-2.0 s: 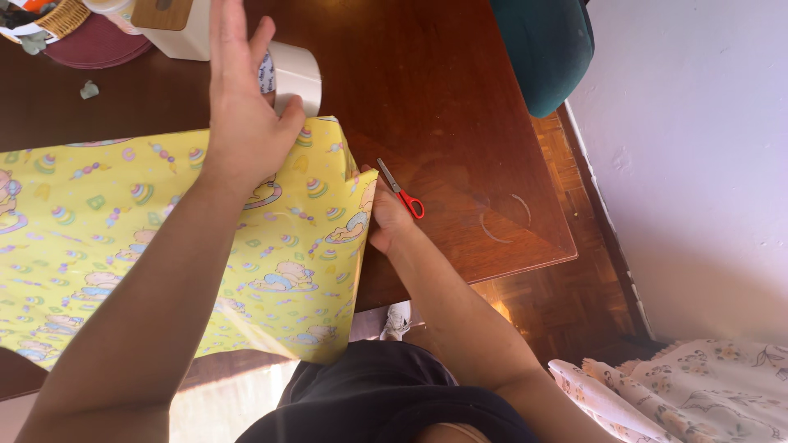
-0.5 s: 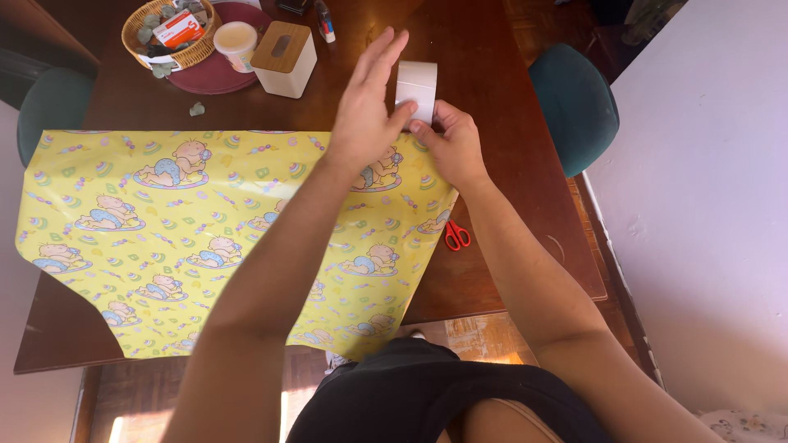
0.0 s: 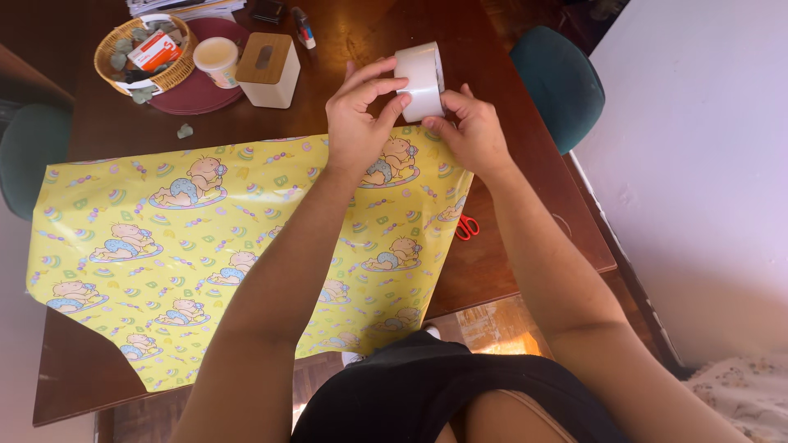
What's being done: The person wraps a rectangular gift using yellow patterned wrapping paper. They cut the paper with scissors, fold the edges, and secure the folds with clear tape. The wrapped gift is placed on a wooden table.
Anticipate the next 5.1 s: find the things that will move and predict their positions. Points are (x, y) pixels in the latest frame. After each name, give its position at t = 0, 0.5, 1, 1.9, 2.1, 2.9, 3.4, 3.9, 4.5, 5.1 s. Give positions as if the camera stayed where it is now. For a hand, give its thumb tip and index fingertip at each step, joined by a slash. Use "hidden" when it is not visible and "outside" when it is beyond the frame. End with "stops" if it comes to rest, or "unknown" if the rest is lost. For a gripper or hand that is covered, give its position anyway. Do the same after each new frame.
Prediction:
roll of clear tape: (420, 82) (372, 96) (374, 89) (409, 45) (404, 51) (396, 76) (390, 80) (386, 86) (449, 72) (481, 201)
red-handled scissors: (465, 226) (465, 226) (465, 226) (456, 224) (474, 147) (442, 53) (451, 51) (439, 55) (467, 57) (467, 202)
cut strip of clear tape: hidden hidden hidden hidden hidden hidden hidden hidden (399, 71) (424, 90)
left hand: (407, 98)/(404, 82) (389, 90)/(389, 82) (379, 78)/(382, 75) (370, 64)/(372, 64) (371, 62)/(373, 61) (374, 62)/(377, 63) (363, 61)/(368, 63) (353, 61)/(358, 60) (381, 68)/(383, 69) (403, 89)/(397, 92)
right hand: (426, 119)/(427, 112) (414, 122)/(422, 98) (397, 99)/(421, 54) (455, 238)/(464, 228) (478, 173)/(489, 158) (477, 74)/(453, 17) (478, 66)/(466, 31) (416, 86)/(440, 44) (461, 97)/(474, 65) (451, 210)/(459, 194)

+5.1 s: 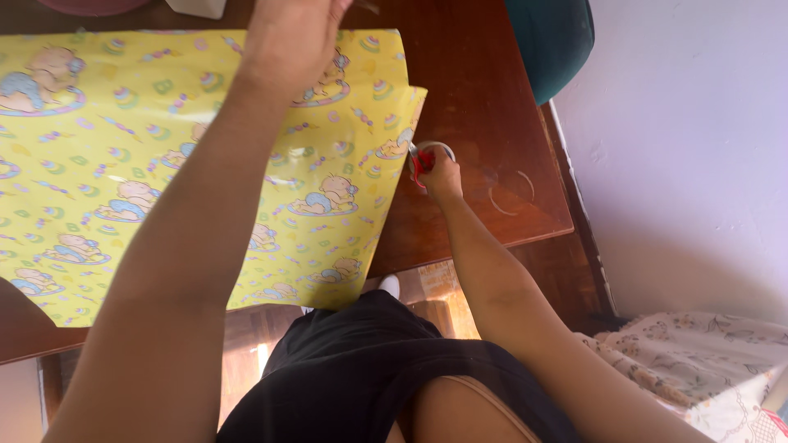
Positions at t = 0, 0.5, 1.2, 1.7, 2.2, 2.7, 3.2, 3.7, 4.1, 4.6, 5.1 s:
gift in yellow patterned wrapping paper: (142, 178) (142, 178) (142, 178) (142, 178) (164, 164) (170, 173) (162, 159) (146, 153) (140, 149) (201, 216) (139, 140)
roll of clear tape: (432, 161) (437, 182) (463, 217) stops
red-handled scissors: (420, 161) (439, 149) (457, 203) stops
cut strip of clear tape: (367, 7) hidden hidden (410, 62) (481, 41) (435, 78) (482, 87) (444, 55) (483, 99) (483, 102) (474, 80)
right hand: (417, 170)/(428, 153) (435, 167)/(450, 158) (457, 155)/(462, 155) (412, 71)/(417, 53) (481, 65)/(492, 50) (418, 124)/(436, 88) (410, 159)/(478, 99) (379, 150)/(448, 74) (410, 168)/(479, 113) (421, 171)/(479, 121) (416, 148)/(470, 95)

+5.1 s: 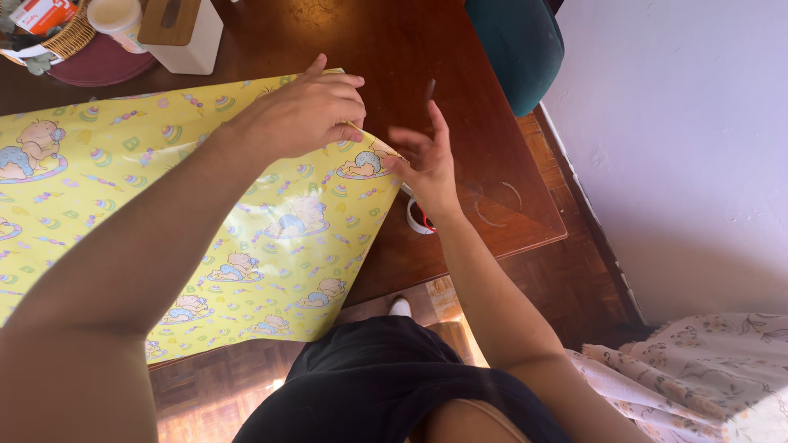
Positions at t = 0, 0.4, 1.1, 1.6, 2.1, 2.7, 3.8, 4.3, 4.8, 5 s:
gift in yellow patterned wrapping paper: (142, 191) (138, 192) (135, 193) (207, 260) (201, 258) (125, 192) (143, 238) (156, 243) (155, 225) (153, 225)
cut strip of clear tape: (430, 90) (409, 81) (390, 92) (384, 100) (383, 99) (367, 89) (354, 103) (364, 121) (368, 148) (369, 143)
left hand: (359, 143)/(348, 131) (358, 154)/(349, 103) (332, 177)/(328, 147) (315, 184)/(325, 149) (326, 182)/(315, 161) (347, 169)/(318, 148) (342, 147)/(304, 48) (329, 149)/(321, 65) (316, 138)/(328, 58) (316, 142)/(325, 56)
right hand: (387, 159)/(430, 104) (376, 145)/(412, 96) (363, 162)/(396, 107) (360, 174)/(391, 115) (358, 170)/(390, 113) (346, 143)/(373, 99) (327, 145)/(359, 116) (344, 156)/(367, 131) (360, 193)/(374, 155) (358, 188)/(376, 147)

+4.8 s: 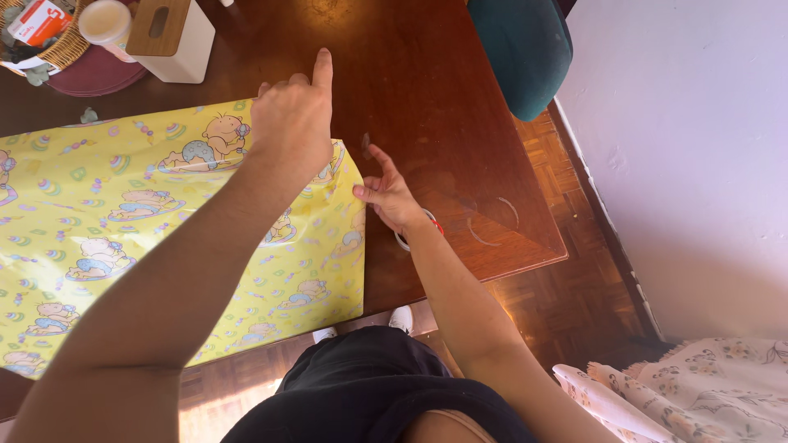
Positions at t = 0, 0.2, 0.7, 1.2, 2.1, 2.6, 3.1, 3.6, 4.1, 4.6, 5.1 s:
gift in yellow patterned wrapping paper: (148, 221) (146, 222) (149, 221) (147, 217) (154, 220) (155, 229) (155, 233) (142, 230) (145, 237) (131, 258) (93, 278)
cut strip of clear tape: (366, 143) (367, 137) (356, 147) (373, 125) hidden hidden hidden hidden hidden hidden hidden
left hand: (309, 133)/(320, 50) (309, 137)/(317, 48) (315, 134)/(320, 63) (315, 130)/(312, 117) (321, 138)/(317, 113) (323, 137)/(321, 112) (333, 125)/(331, 59) (284, 110)/(296, 41) (282, 125)/(306, 51) (278, 130)/(293, 55) (236, 84)/(205, 39)
right hand: (356, 189)/(373, 150) (355, 184)/(374, 141) (346, 169)/(357, 149) (356, 159)/(374, 135) (338, 143)/(331, 148) (330, 148)/(327, 150) (331, 152)/(327, 155) (340, 153)/(338, 143) (329, 149)/(318, 144) (331, 155)/(314, 160) (350, 133)/(345, 106)

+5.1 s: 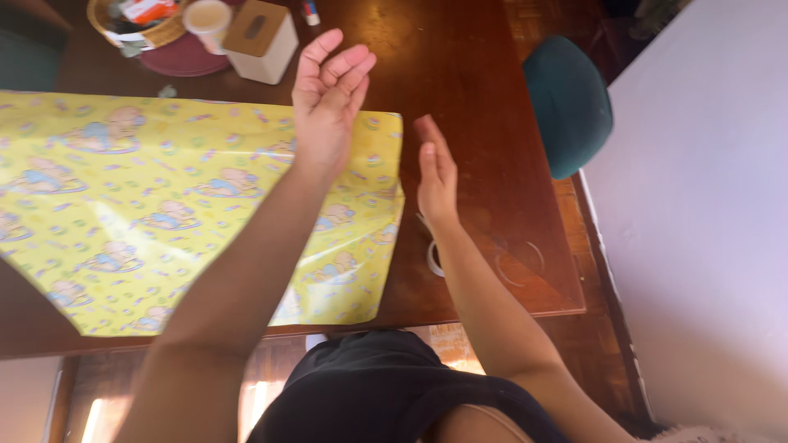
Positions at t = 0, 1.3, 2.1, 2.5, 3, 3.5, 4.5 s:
gift in yellow patterned wrapping paper: (185, 203) (213, 195) (226, 184) (273, 172) (327, 171) (346, 160) (65, 112)
roll of clear tape: (437, 258) (437, 258) (437, 258) (437, 258) (465, 245) (463, 235) (154, 173)
red-handled scissors: (422, 223) (422, 223) (422, 223) (422, 223) (453, 232) (450, 237) (221, 205)
left hand: (352, 82)/(341, 41) (188, 76)/(151, 52) (134, 125)/(114, 76) (186, 153)/(138, 112) (298, 162)/(235, 141) (340, 135)/(280, 88) (242, 245)/(208, 157)
right hand: (423, 149)/(422, 126) (448, 139)/(455, 111) (456, 92)/(474, 77) (481, 162)/(491, 153) (461, 251)/(485, 229) (468, 260)/(476, 247) (291, 228)/(293, 224)

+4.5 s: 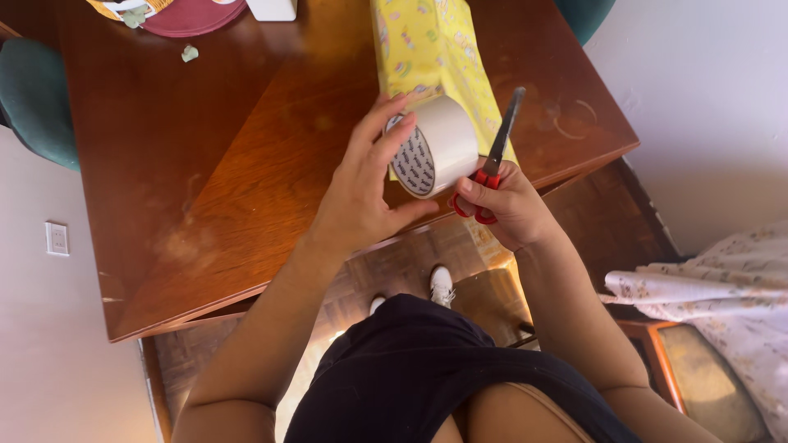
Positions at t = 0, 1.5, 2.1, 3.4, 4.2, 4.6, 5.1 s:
roll of clear tape: (431, 146) (428, 184) (438, 192) (421, 218) (402, 200) (395, 205) (388, 210)
red-handled scissors: (492, 164) (486, 190) (468, 188) (469, 186) (497, 177) (455, 182) (441, 188)
left hand: (442, 211)/(417, 118) (425, 164)/(419, 159) (411, 152)/(406, 148) (409, 149)/(407, 148) (400, 142)/(400, 140) (398, 150)/(397, 154) (394, 153)/(392, 158)
right hand: (464, 180)/(454, 176) (445, 203)/(444, 193) (425, 208)/(441, 208) (452, 204)/(446, 177) (509, 200)/(496, 159) (476, 208)/(462, 168) (464, 204)/(449, 175)

